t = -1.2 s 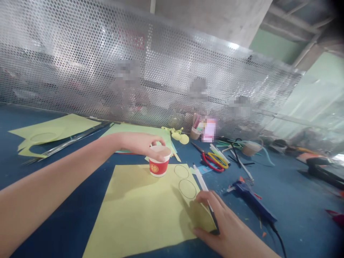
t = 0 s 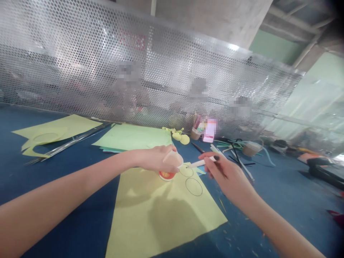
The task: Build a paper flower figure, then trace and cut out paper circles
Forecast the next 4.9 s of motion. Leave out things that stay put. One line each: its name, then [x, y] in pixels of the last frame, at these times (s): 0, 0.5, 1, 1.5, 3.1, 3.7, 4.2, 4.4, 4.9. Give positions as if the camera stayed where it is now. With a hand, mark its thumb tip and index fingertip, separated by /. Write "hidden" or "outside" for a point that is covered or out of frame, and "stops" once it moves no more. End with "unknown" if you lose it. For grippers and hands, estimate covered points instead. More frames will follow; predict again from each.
red and white paper cup: [169, 168] [166, 169] [166, 169] [165, 169] [161, 170] stops
white marker pen: [202, 163] [186, 171] [186, 177] [171, 192] [152, 192] [151, 189] [170, 186] [183, 177] [180, 142]
left hand: [181, 172]/[177, 153] [178, 172]/[175, 153] [178, 172]/[175, 153] [177, 170]/[173, 153] [172, 171]/[169, 154] stops
right hand: [205, 160]/[201, 160] [189, 173]/[186, 173] [187, 180]/[183, 178] [175, 204]/[166, 194] [155, 213]/[145, 202] [155, 205]/[148, 195] [173, 190]/[168, 187] [189, 172]/[187, 174] [185, 131]/[186, 138]

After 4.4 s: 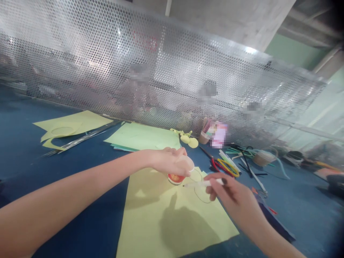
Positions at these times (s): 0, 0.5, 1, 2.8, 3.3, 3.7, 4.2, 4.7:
white marker pen: [204, 183] [198, 146] [173, 142] hidden hidden hidden hidden hidden
left hand: [193, 176]/[187, 159] [192, 176]/[187, 158] [190, 174]/[185, 155] [187, 169]/[183, 147] [187, 169]/[181, 146] [187, 168]/[181, 146] [189, 169]/[185, 149] [190, 170]/[185, 152]
right hand: [212, 179]/[207, 181] [204, 135]/[204, 142] [169, 139]/[173, 143] [151, 152]/[157, 149] [150, 153]/[157, 149] unknown

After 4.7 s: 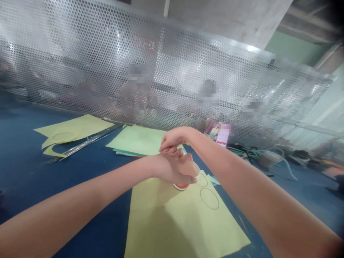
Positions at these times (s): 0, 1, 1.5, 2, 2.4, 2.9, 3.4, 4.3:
red and white paper cup: [183, 181] [179, 182] [180, 182] [180, 182] [180, 181] [181, 182] [182, 182] [190, 184]
white marker pen: hidden [179, 143] [170, 145] [167, 148] hidden hidden hidden [205, 159]
left hand: [199, 182]/[191, 159] [194, 182]/[188, 164] [196, 183]/[191, 159] [195, 182]/[191, 159] [195, 182]/[191, 158] [196, 182]/[191, 159] [200, 182]/[192, 161] [209, 186]/[198, 164]
right hand: [161, 155]/[170, 150] [172, 143]/[179, 143] [165, 152]/[167, 154] [164, 155]/[165, 156] [164, 155]/[165, 158] [165, 153]/[165, 154] unknown

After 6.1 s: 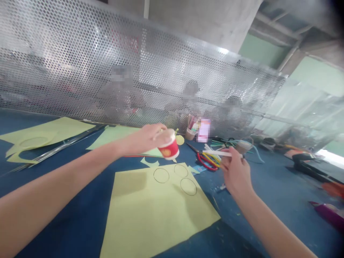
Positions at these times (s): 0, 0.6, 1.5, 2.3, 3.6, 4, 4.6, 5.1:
red and white paper cup: [168, 146] [188, 140] [181, 142] [181, 142] [181, 142] [181, 142] [181, 142] hidden
white marker pen: [217, 153] [217, 146] [223, 143] [210, 156] [203, 157] stops
yellow paper sheet with traced circles: [156, 209] [156, 209] [156, 209] [156, 209] [156, 209] [158, 205] [156, 204] [161, 182]
red and yellow scissors: [205, 158] [205, 158] [205, 158] [205, 158] [205, 158] [205, 158] [206, 154] [213, 147]
left hand: [169, 129]/[168, 128] [189, 149]/[179, 136] [206, 163]/[209, 162] [190, 155]/[188, 153] [182, 164]/[177, 164] [179, 177]/[176, 168] [178, 177]/[177, 168] [174, 151]/[175, 136]
right hand: [229, 147]/[223, 154] [208, 154]/[209, 151] [222, 145]/[220, 146] [211, 156]/[207, 158] [225, 161]/[226, 163] [245, 181]/[253, 188] [207, 154]/[208, 152] [200, 153]/[205, 155]

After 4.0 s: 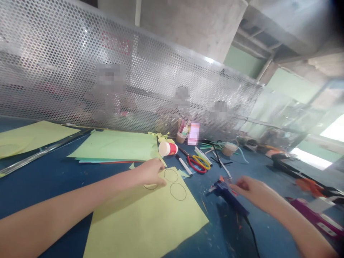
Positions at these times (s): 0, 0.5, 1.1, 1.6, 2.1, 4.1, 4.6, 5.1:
yellow paper sheet with traced circles: [145, 215] [143, 215] [144, 189] [160, 159] [161, 141] [164, 130] [165, 131] [166, 133]
red and yellow scissors: [195, 162] [194, 159] [196, 152] [212, 146] [218, 148] [193, 158] stops
left hand: [166, 185]/[164, 175] [165, 185]/[164, 175] [159, 159]/[161, 143] [125, 121]/[138, 139] [138, 142]/[143, 141] [143, 137]/[147, 135] [143, 138]/[148, 137] [145, 139]/[149, 139]
right hand: [228, 185]/[235, 191] [194, 159]/[195, 156] [185, 160]/[190, 162] [194, 154]/[201, 155] [205, 145]/[204, 154] [187, 151]/[188, 170] unknown

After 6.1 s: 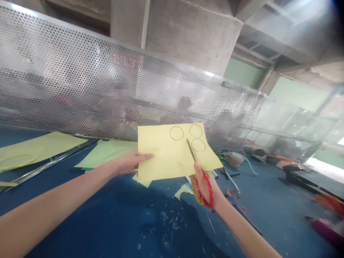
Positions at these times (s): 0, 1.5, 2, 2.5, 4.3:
yellow paper sheet with traced circles: [173, 151] [172, 165] [164, 166] [129, 163] [108, 165]
yellow paper strip with two circles: hidden hidden [199, 153] [199, 153] [158, 147]
left hand: [153, 156]/[158, 155] [154, 166]/[161, 161] [149, 165]/[155, 161] [121, 157]/[126, 150] [152, 154]/[154, 151]

